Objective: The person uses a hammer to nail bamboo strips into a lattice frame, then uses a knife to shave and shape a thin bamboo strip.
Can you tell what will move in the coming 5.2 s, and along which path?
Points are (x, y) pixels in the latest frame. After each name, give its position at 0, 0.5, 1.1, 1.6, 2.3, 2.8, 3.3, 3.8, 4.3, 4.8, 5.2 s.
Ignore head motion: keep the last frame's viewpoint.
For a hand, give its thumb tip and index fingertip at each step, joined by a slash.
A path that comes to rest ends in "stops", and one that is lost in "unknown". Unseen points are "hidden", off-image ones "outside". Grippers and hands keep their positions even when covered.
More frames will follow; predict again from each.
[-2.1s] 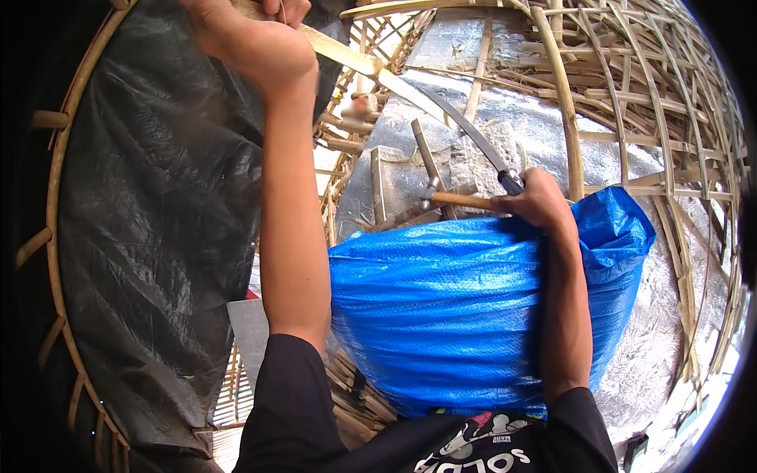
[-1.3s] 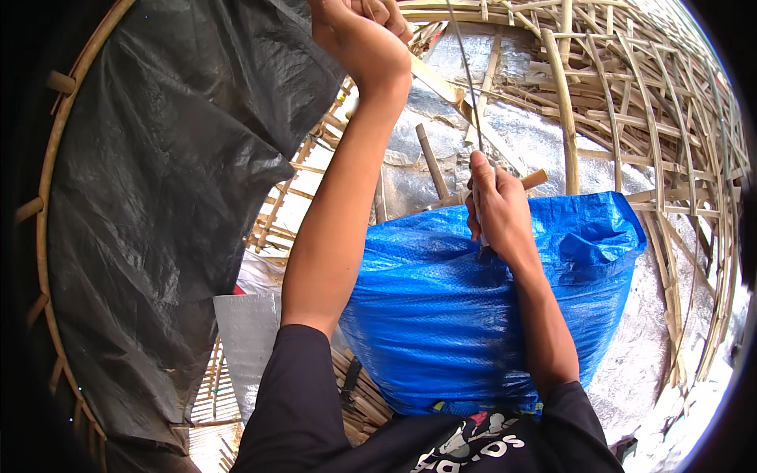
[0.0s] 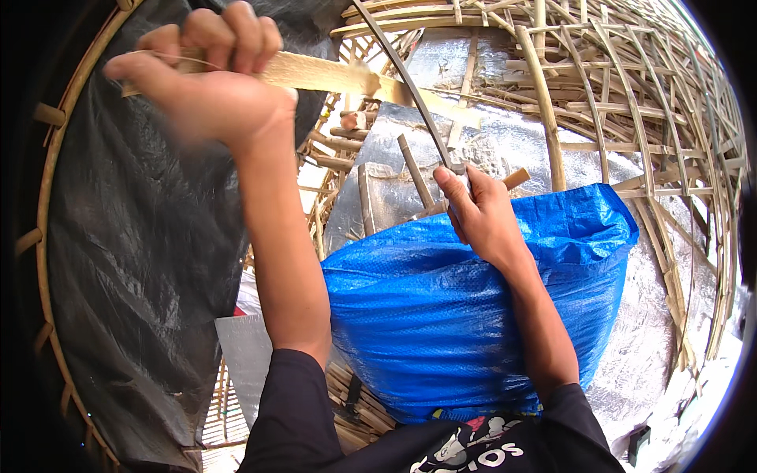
long steel knife: (426, 116) (470, 131) (434, 134) (423, 135) (410, 152) (466, 132) (435, 123) (453, 135) (470, 135) (565, 132) (442, 128)
thin flat bamboo strip: (364, 82) (269, 138) (339, 106) (382, 97) (349, 114) (403, 108) (400, 103) (417, 92) (429, 90) (373, 85) (362, 101)
left hand: (89, 98)/(172, 68) (98, 170)/(146, 145) (150, 107)/(186, 115) (155, 88)/(193, 96) (167, 93)/(208, 104) (170, 97)/(207, 103) (170, 97)/(210, 100) outside outside outside outside
right hand: (441, 171)/(455, 207) (474, 154)/(469, 189) (439, 165)/(446, 202) (436, 178)/(434, 209) (436, 191)/(422, 231) (432, 194)/(442, 205) (432, 183)/(446, 201) (458, 185)/(458, 226) (497, 218)/(462, 271) (593, 200)/(525, 228) (490, 167)/(435, 225)

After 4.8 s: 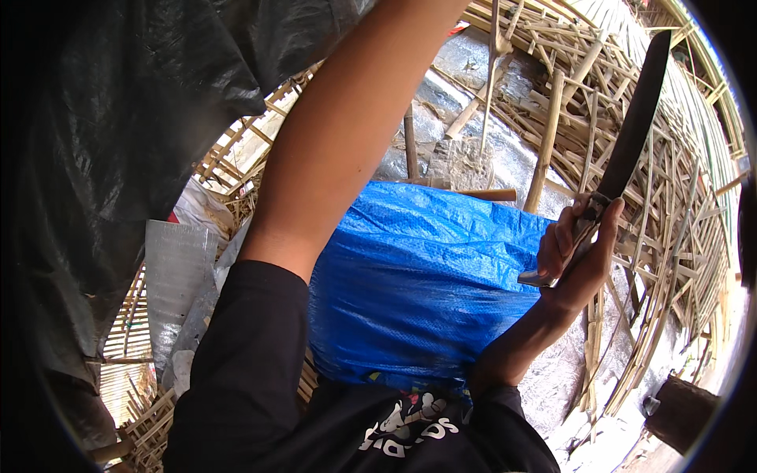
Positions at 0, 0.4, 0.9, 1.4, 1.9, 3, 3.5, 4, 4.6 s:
long steel knife: (621, 160) (575, 115) (549, 85) (481, 95) (474, 105) (474, 114) (525, 108) (520, 96) (521, 94)
thin flat bamboo strip: (494, 50) (488, 56) (467, 53) (463, 67) (445, 64) (450, 71) (508, 102) (492, 90) (495, 82)
right hand: (618, 206)/(573, 205) (593, 154)/(532, 172) (546, 120)/(492, 145) (470, 121)/(446, 160) (465, 132)/(463, 163) (464, 137)/(443, 166) (475, 121)/(484, 129) (474, 112)/(481, 124) (478, 105)/(484, 119)

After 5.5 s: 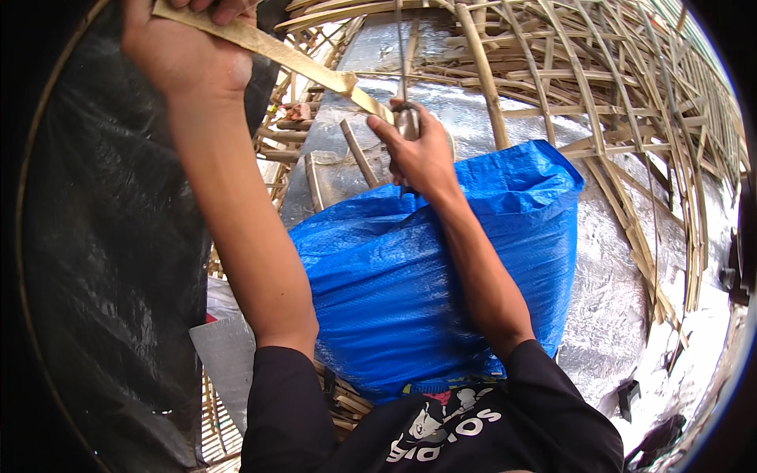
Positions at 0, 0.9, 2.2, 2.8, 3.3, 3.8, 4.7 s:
long steel knife: (403, 85) (423, 107) (379, 184) (398, 150) (396, 129) (367, 126) (391, 124)
thin flat bamboo strip: (338, 82) (339, 70) hidden hidden (284, 100) (285, 96) (299, 97)
right hand: (369, 120)/(387, 117) (398, 127)/(409, 138) (381, 207)/(399, 216) (391, 184)/(405, 189) (387, 169)/(398, 174) (365, 171)/(379, 169) (395, 166)/(405, 175)

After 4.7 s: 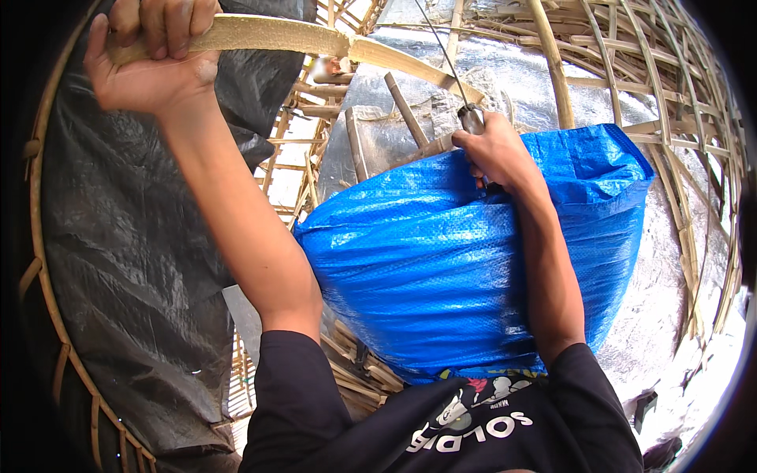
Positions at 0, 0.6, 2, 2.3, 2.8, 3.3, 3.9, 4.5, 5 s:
long steel knife: (457, 85) (451, 92) (458, 79) (438, 65) (431, 54) (444, 51) (499, 53) (493, 44) (506, 56)
thin flat bamboo strip: (338, 45) (317, 47) (315, 35) (291, 35) (308, 27) (234, 53) (186, 80) (404, 97) (454, 67)
left hand: (97, 42)/(120, 60) (129, 37)/(141, 56) (102, 44)/(119, 65) (71, 93)/(95, 106) unknown
right hand: (459, 136)/(471, 148) (452, 142)/(467, 150) (461, 134)/(470, 136) (456, 119)/(460, 108) (452, 124)/(458, 118) (467, 122)/(470, 119) (464, 108)/(475, 118) (432, 123)/(439, 86) (454, 108)/(462, 115)

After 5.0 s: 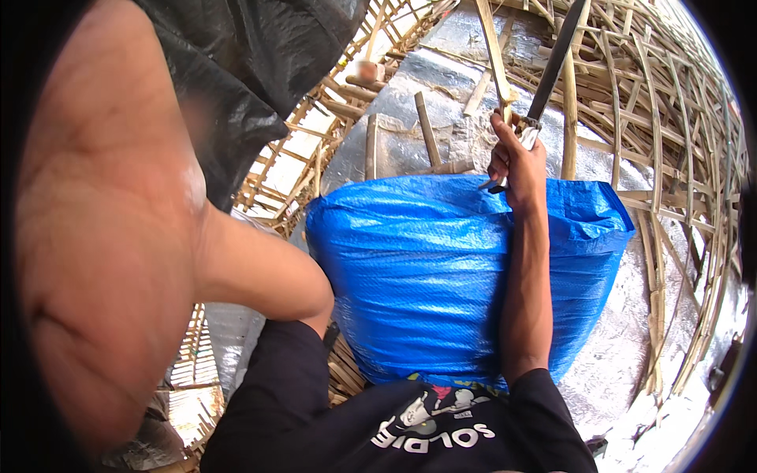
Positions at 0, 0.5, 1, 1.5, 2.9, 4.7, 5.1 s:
long steel knife: (543, 92) (526, 101) (523, 95) (567, 182) (623, 169) (611, 159) (609, 157)
thin flat bamboo strip: (503, 89) (492, 91) (481, 102) (360, 72) (495, 136) (513, 150) (505, 151)
right hand: (494, 120)/(497, 127) (482, 122)/(485, 127) (472, 125)/(484, 139) (550, 145)/(544, 154) (585, 133)/(579, 138) (580, 134)/(569, 125) (580, 133)/(568, 124)

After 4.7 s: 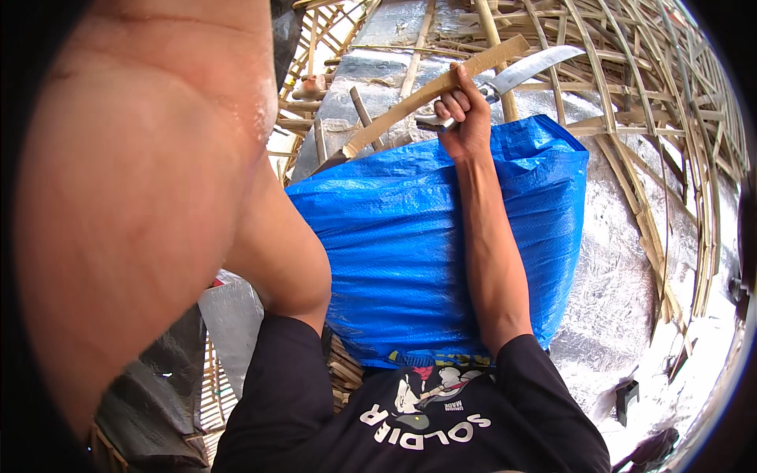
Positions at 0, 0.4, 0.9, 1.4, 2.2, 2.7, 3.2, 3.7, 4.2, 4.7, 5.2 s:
long steel knife: (506, 80) (505, 80) (505, 82) (523, 70) (525, 68) (490, 53) (389, 60) (380, 77) (405, 76) (394, 75) (376, 76)
thin flat bamboo strip: (402, 109) (396, 113) (394, 116) (451, 77) (339, 38) (339, 32) (304, 43) (307, 43) (328, 52) (322, 62) (311, 64)
right hand: (464, 70)/(450, 66) (463, 69)/(449, 66) (465, 71)/(452, 72) (479, 58)/(472, 64) (484, 67)/(469, 49) (450, 70)/(450, 83) (384, 66)/(378, 112) (373, 90)/(375, 127) (394, 91)/(395, 129) (386, 93)/(395, 130) (372, 99)/(381, 135)

